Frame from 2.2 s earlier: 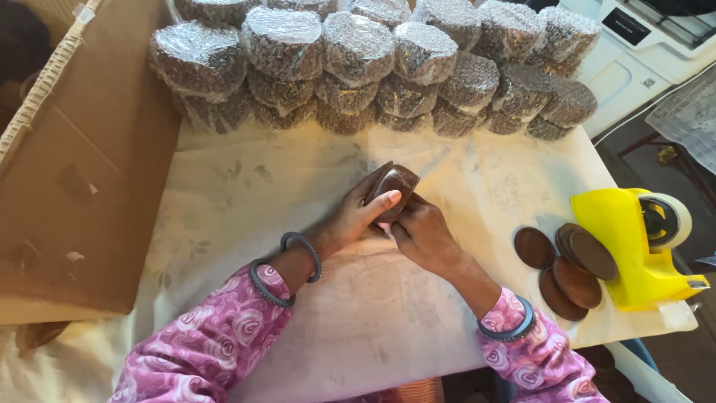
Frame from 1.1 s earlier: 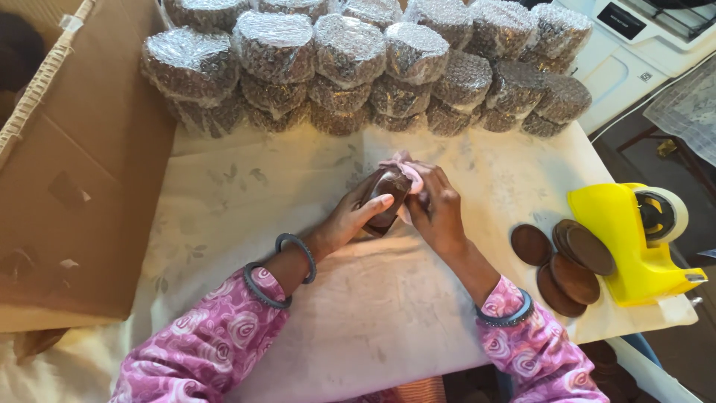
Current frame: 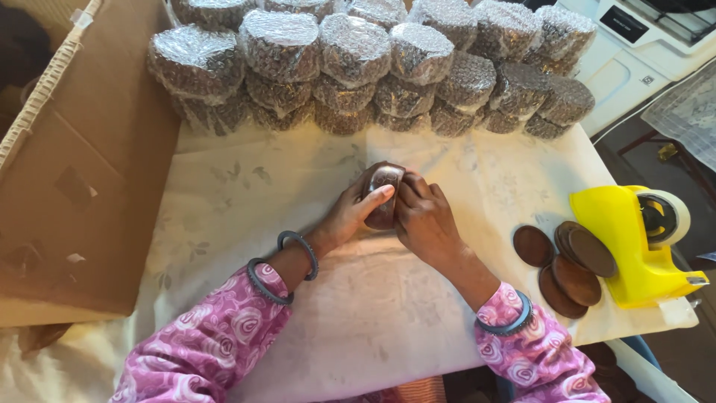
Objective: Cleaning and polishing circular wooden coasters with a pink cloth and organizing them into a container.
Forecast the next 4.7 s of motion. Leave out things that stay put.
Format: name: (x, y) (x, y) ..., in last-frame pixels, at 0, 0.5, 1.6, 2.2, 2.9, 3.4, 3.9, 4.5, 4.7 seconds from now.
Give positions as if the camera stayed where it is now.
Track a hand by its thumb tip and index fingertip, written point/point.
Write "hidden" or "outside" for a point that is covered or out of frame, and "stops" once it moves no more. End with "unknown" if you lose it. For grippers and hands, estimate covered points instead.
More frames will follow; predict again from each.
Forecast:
dark wooden coaster holder: (383, 195) (383, 190) (391, 212) (377, 196) (382, 193) (386, 197) stops
pink cloth: hidden (404, 223) (415, 187) (389, 199) (392, 211) (381, 225) (386, 235) (391, 245) (391, 241)
left hand: (388, 188)/(399, 173) (382, 185)/(386, 160) (398, 205)/(398, 167) (370, 171)/(382, 151) (381, 186)/(380, 154) (384, 187)/(390, 158) (388, 190)/(392, 165) (395, 204)/(393, 161) (388, 195)/(387, 158)
right hand: (397, 216)/(391, 195) (404, 221)/(399, 223) (407, 195)/(412, 180) (391, 213)/(391, 182) (387, 205)/(383, 185) (386, 231)/(376, 218) (386, 229)/(378, 217) (387, 226)/(381, 226) (393, 221)/(382, 210)

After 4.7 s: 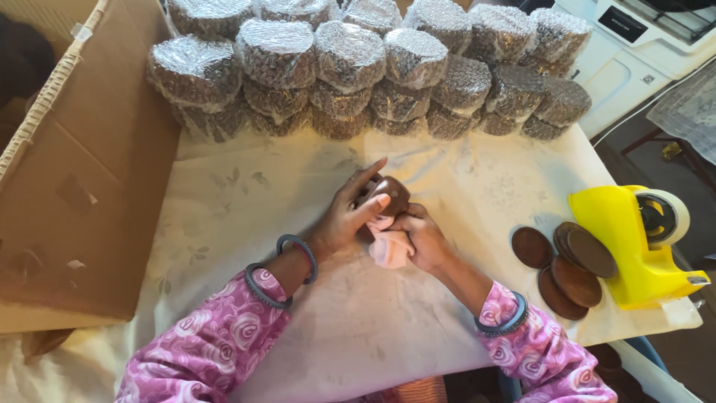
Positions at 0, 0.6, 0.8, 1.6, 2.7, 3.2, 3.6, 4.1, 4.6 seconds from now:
pink cloth: (389, 243) (398, 177) (403, 193) (412, 189) (415, 188) (413, 187) (418, 179) (395, 203) (409, 194)
left hand: (384, 197)/(383, 161) (376, 179)/(389, 171) (387, 195)/(389, 167) (400, 219)/(387, 166) (401, 218)/(390, 166) (390, 209)/(376, 158) (383, 194)/(378, 156) (387, 203)/(375, 157) (393, 206)/(373, 152)
right hand: (391, 224)/(380, 212) (404, 201)/(400, 171) (402, 201)/(397, 169) (398, 198)/(406, 179) (401, 195)/(414, 172) (405, 189)/(411, 179) (406, 185)/(431, 160) (398, 218)/(380, 182) (401, 206)/(415, 168)

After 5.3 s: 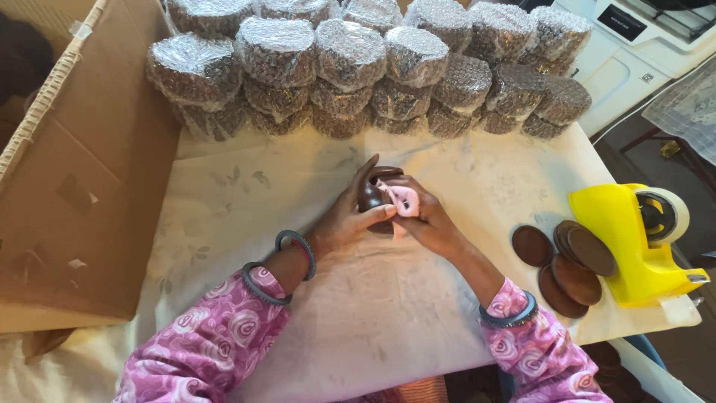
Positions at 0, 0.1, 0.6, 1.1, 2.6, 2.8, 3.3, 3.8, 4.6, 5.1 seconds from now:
dark wooden coaster holder: (379, 199) (380, 199) (390, 191) (384, 193) (369, 189) (378, 199) (386, 213) (388, 218) (379, 201) (378, 200)
pink cloth: (403, 203) (399, 210) (399, 203) (415, 196) (432, 183) (420, 186) (420, 198) (419, 206) (430, 189) (394, 220)
left hand: (392, 209)/(377, 157) (392, 211)/(377, 155) (395, 218)/(384, 160) (398, 223)/(382, 151) (358, 176)/(372, 161) (374, 189)/(379, 161) (389, 207)/(401, 187) (388, 201)/(401, 195) (370, 180)/(389, 176) (378, 183)/(394, 176)
right hand: (391, 217)/(382, 187) (393, 219)/(380, 188) (404, 221)/(395, 183) (400, 211)/(397, 182) (427, 186)/(424, 175) (405, 191)/(412, 170) (413, 192)/(417, 171) (413, 194)/(416, 178) (411, 186)/(425, 170) (391, 216)/(389, 188)

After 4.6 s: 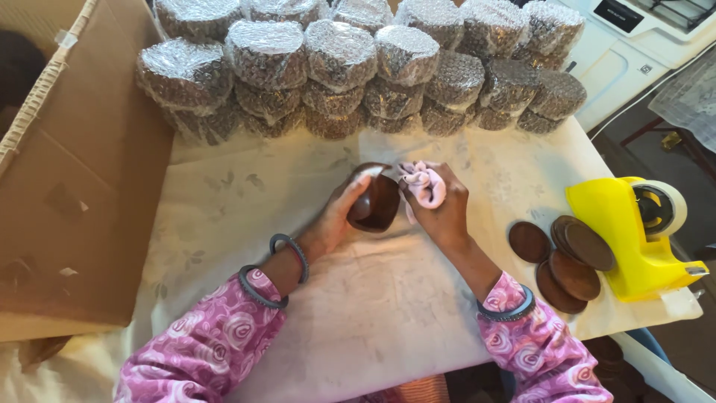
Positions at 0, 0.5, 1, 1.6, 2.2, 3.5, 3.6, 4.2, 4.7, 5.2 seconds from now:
pink cloth: (423, 186) (387, 219) (395, 219) (426, 188) (419, 187) (399, 200) (397, 206) (387, 228) (405, 195) (407, 191)
left hand: (363, 178)/(381, 174) (370, 181)/(387, 174) (381, 192)/(387, 168) (365, 177)/(377, 161) (371, 180)/(388, 172) (377, 186)/(375, 157) (376, 185)/(378, 160) (379, 190)/(382, 164) (368, 183)/(373, 156) (381, 203)/(384, 168)
right hand: (403, 184)/(418, 168) (384, 214)/(382, 187) (388, 229)/(389, 213) (412, 194)/(412, 186) (408, 181)/(416, 168) (394, 213)/(386, 188) (393, 219)/(383, 199) (389, 237)/(382, 224) (397, 198)/(399, 179) (398, 193)/(403, 175)

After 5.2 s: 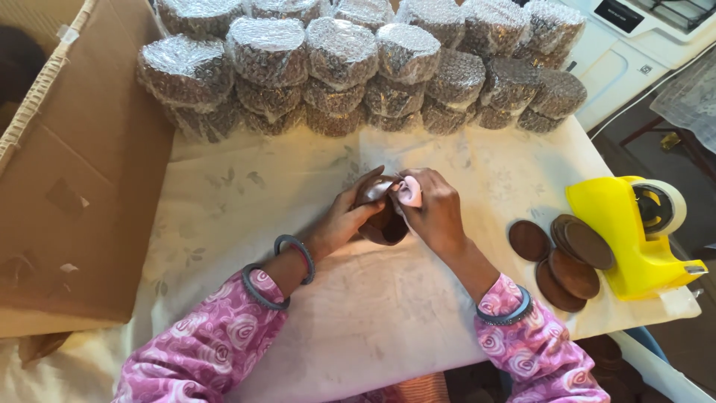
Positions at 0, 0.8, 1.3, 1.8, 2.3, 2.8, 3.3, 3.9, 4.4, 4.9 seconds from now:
dark wooden coaster holder: (383, 210) (393, 207) (390, 206) (384, 195) (383, 212) (386, 211) (384, 207) (390, 207) (385, 199) (374, 191)
pink cloth: (408, 191) (425, 197) (419, 191) (413, 199) (414, 195) (414, 194) (414, 194) (417, 191) (411, 195) (384, 209)
left hand: (382, 203)/(385, 168) (398, 246)/(404, 173) (397, 219)/(387, 166) (393, 212)/(380, 155) (391, 205)/(386, 170) (395, 211)/(389, 167) (390, 206)/(399, 181) (399, 221)/(393, 168) (395, 213)/(383, 161) (380, 190)/(370, 155)
right hand: (399, 194)/(404, 175) (405, 195)/(414, 173) (406, 196)/(406, 179) (396, 202)/(397, 189) (398, 188)/(409, 177) (393, 200)/(404, 190) (391, 203)/(402, 188) (396, 198)/(404, 181) (389, 208)/(394, 182) (391, 213)/(382, 191)

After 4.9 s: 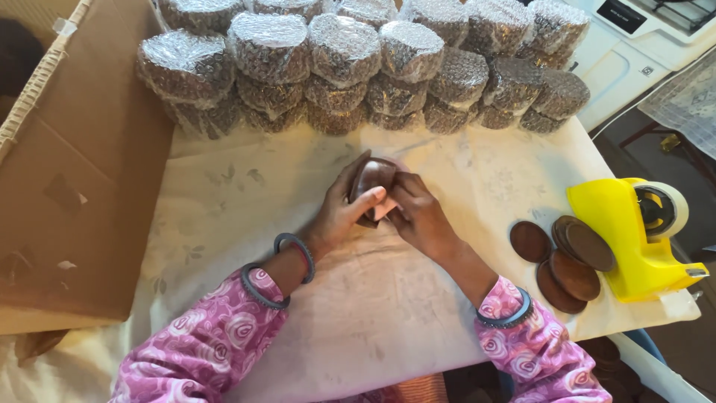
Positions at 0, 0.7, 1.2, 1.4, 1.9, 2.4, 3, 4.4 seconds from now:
dark wooden coaster holder: (374, 190) (383, 195) (363, 181) (369, 188) (380, 202) (379, 203) (369, 195) (384, 200)
pink cloth: (384, 208) (381, 223) (403, 197) (404, 192) (409, 185) (410, 184) (392, 178) (415, 186)
left hand: (380, 190)/(370, 154) (391, 209)/(382, 159) (361, 173)/(374, 155) (364, 176)/(368, 148) (384, 194)/(380, 157) (384, 193)/(381, 160) (372, 177)/(386, 161) (383, 192)/(379, 159)
right hand: (390, 212)/(381, 190) (388, 226)/(377, 218) (414, 200)/(398, 188) (403, 193)/(400, 182) (402, 196)/(406, 175) (402, 195)/(407, 174) (388, 215)/(376, 187) (410, 187)/(410, 172)

